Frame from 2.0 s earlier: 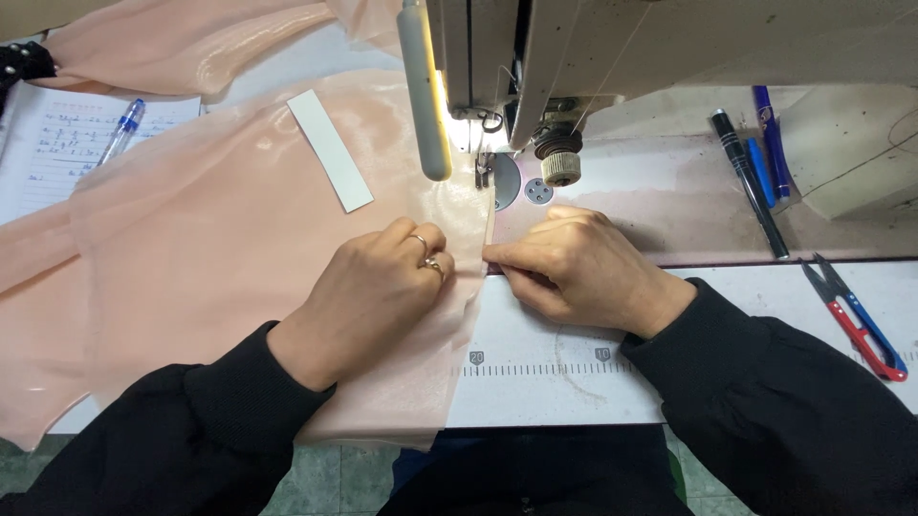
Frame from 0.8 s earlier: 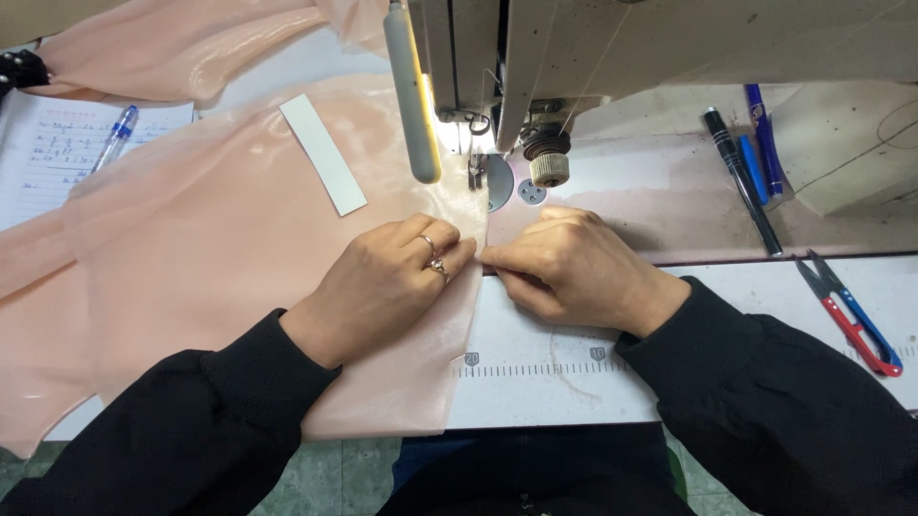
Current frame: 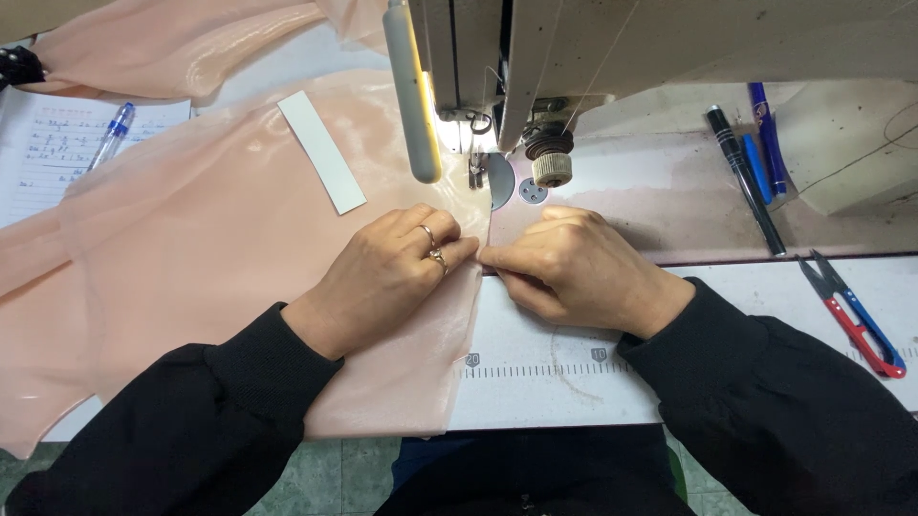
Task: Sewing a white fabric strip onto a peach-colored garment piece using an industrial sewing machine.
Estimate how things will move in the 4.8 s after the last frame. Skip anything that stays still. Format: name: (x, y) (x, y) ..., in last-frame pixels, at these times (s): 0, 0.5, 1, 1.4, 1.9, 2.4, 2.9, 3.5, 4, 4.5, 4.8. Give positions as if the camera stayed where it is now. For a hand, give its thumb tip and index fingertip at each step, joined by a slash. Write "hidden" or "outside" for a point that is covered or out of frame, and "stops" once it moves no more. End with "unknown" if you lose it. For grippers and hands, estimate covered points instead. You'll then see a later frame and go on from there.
white rectangular strip: (321, 152) (321, 152) (321, 152) (321, 152) (321, 152) (318, 154) (414, 188) (460, 225) stops
left hand: (457, 249)/(458, 249) (461, 249)/(457, 252) (466, 253)/(454, 256) (467, 254)/(452, 260) (467, 256)/(452, 259) (366, 223)/(352, 158) (411, 220)/(414, 220) (456, 274)/(470, 246) (446, 272)/(470, 251) (458, 255)/(470, 240) (458, 251)/(468, 242)
right hand: (502, 272)/(484, 266) (501, 270)/(483, 264) (506, 245)/(481, 243) (514, 252)/(481, 246) (519, 255)/(479, 247) (518, 253)/(481, 249) stops

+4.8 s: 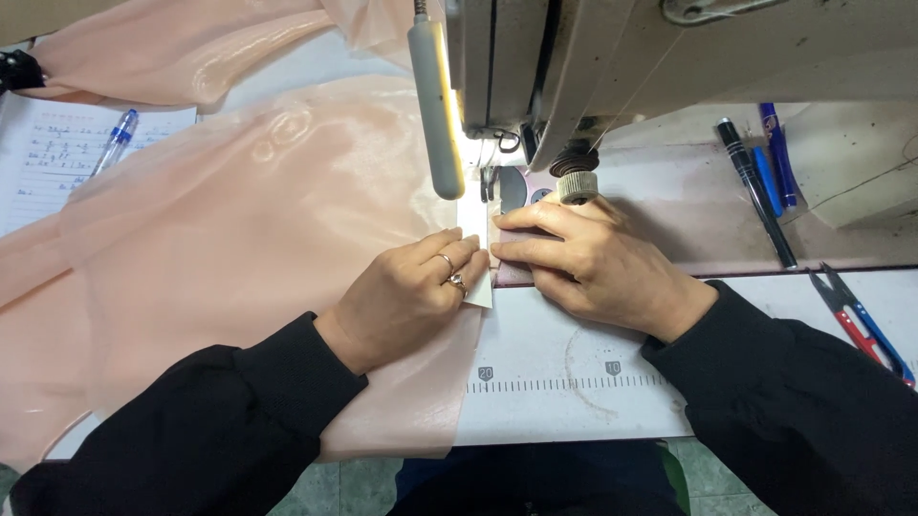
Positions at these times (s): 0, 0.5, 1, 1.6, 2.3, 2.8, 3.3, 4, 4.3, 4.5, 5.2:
white rectangular strip: (475, 235) (479, 223) (477, 209) (477, 210) (473, 202) (467, 192) (470, 197) (467, 200) (440, 217) (354, 218) (306, 192)
sheer peach garment piece: (262, 245) (263, 238) (261, 232) (260, 233) (258, 235) (256, 240) (257, 242) (256, 252) (265, 268) (265, 268) (273, 283)
left hand: (472, 263)/(482, 254) (474, 249)/(481, 243) (473, 234)/(476, 234) (476, 237)/(474, 238) (479, 228)/(475, 228) (468, 228)/(456, 236) (472, 225)/(451, 244) (462, 228)/(448, 247) (417, 241)/(406, 256) (333, 253)/(340, 237) (441, 323)/(438, 317)
right hand: (534, 260)/(499, 257) (531, 245)/(497, 249) (537, 231)/(498, 231) (536, 231)/(497, 233) (531, 218)/(498, 219) (530, 217)/(498, 218) (530, 216)/(498, 217) (528, 223)/(500, 221) (543, 255)/(522, 252) (544, 300)/(522, 299) (530, 329)/(490, 321)

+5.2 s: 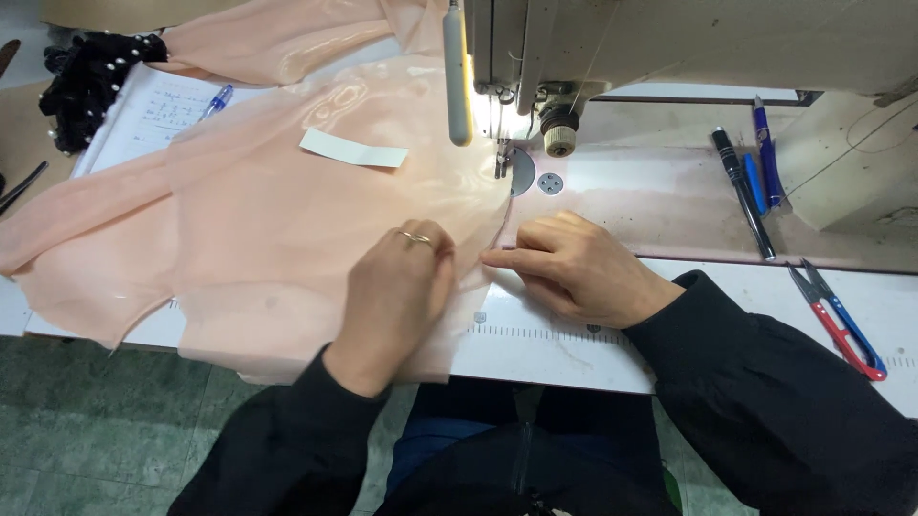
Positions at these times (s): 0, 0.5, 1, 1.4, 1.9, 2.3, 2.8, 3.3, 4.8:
left hand: (446, 263)/(444, 256) (428, 248)/(444, 247) (425, 253)/(447, 245) (442, 246)/(442, 249) (441, 242)/(431, 256) (436, 243)/(441, 248) (444, 247)/(454, 240) (444, 240)/(453, 245) (466, 235)/(458, 253)
right hand: (519, 272)/(487, 261) (506, 299)/(483, 296) (517, 268)/(494, 265) (505, 282)/(464, 259) (552, 222)/(546, 240) (506, 287)/(476, 264) (507, 275)/(472, 256) (510, 273)/(482, 261) (528, 237)/(502, 219)

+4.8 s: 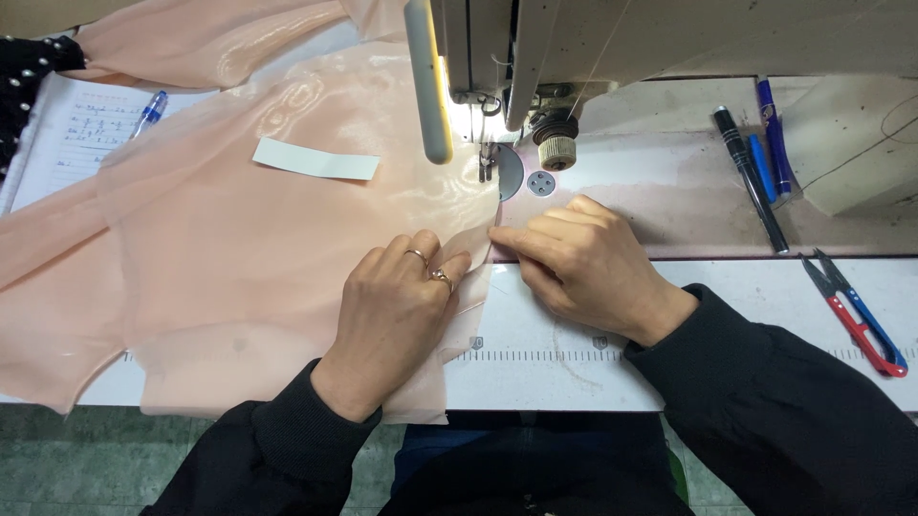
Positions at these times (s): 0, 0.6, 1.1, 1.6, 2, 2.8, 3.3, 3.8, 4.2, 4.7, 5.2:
white rectangular strip: (316, 162) (316, 162) (316, 162) (316, 162) (316, 162) (316, 162) (316, 162) (316, 162) (316, 162) (335, 136) (470, 207)
left hand: (452, 256)/(446, 278) (496, 321)/(479, 234) (433, 234)/(452, 204) (442, 238)/(471, 224) (448, 224)/(481, 219) (454, 227)/(483, 213) (456, 223)/(483, 212) (457, 228)/(486, 213) (459, 229)/(468, 214) (339, 150)/(348, 150) (467, 241)/(468, 240)
right hand: (522, 254)/(491, 235) (527, 248)/(502, 240) (508, 246)/(496, 236) (508, 244)/(494, 234) (513, 243)/(494, 234) (512, 243)/(495, 232) (509, 243)/(493, 229) (529, 214)/(495, 206) stops

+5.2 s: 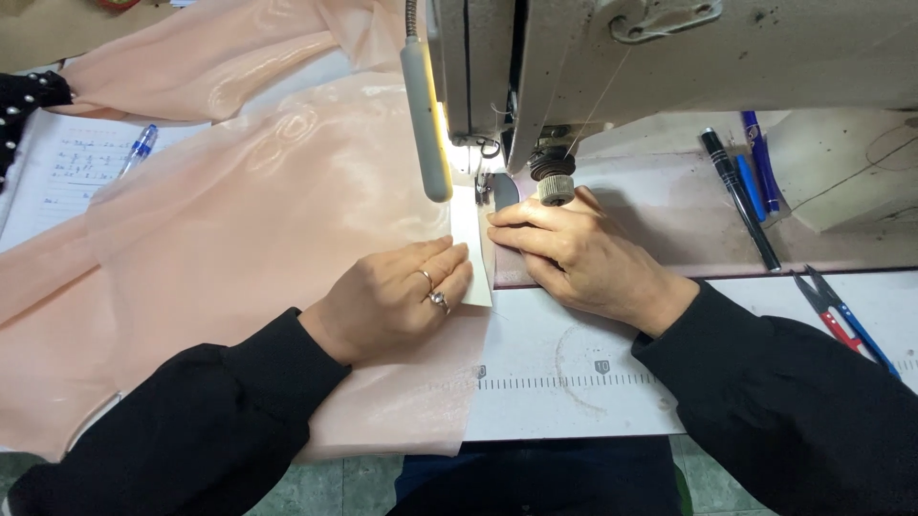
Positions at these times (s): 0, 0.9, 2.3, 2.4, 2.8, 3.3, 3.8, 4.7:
white rectangular strip: (466, 236) (468, 237) (469, 223) (466, 222) (468, 222) (470, 220) (461, 230) (354, 209)
left hand: (465, 273)/(465, 271) (466, 253)/(470, 257) (467, 228)/(455, 262) (465, 230)/(454, 260) (464, 231)/(456, 261) (459, 231)/(450, 266) (456, 234)/(437, 270) (455, 302)/(451, 295)
right hand: (523, 248)/(490, 234) (528, 245)/(488, 237) (539, 231)/(491, 224) (538, 233)/(491, 221) (541, 233)/(495, 222) (544, 211)/(510, 211) (537, 230)/(505, 234) (529, 281)/(496, 284)

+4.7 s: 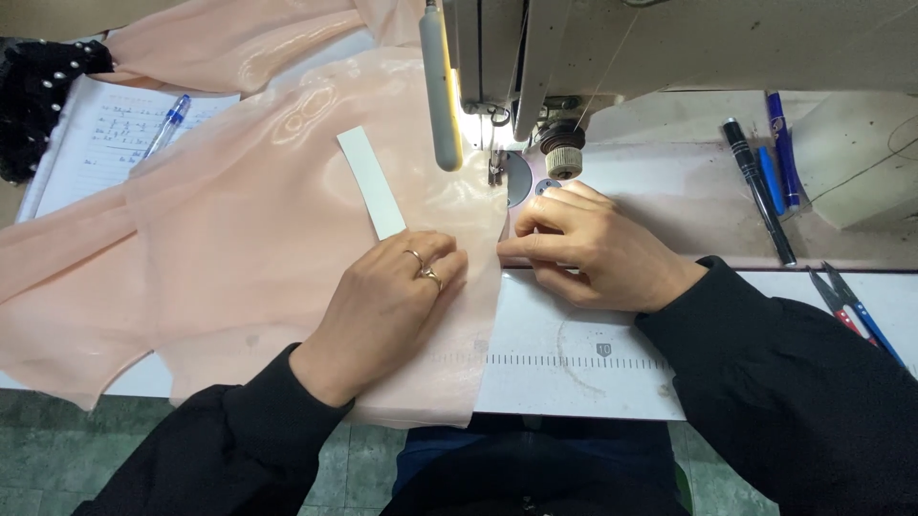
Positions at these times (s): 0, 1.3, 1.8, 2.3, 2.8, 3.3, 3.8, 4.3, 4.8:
left hand: (462, 272)/(458, 265) (456, 265)/(447, 263) (495, 255)/(498, 227) (436, 245)/(464, 243) (463, 240)/(470, 235) (456, 236)/(480, 229) (457, 233)/(464, 235) (466, 241)/(475, 233) (468, 239)/(487, 230)
right hand: (536, 257)/(503, 258) (499, 262)/(484, 264) (503, 255)/(522, 284) (498, 259)/(513, 276) (499, 256)/(516, 277) (496, 253)/(522, 279) (516, 237)/(526, 269) stops

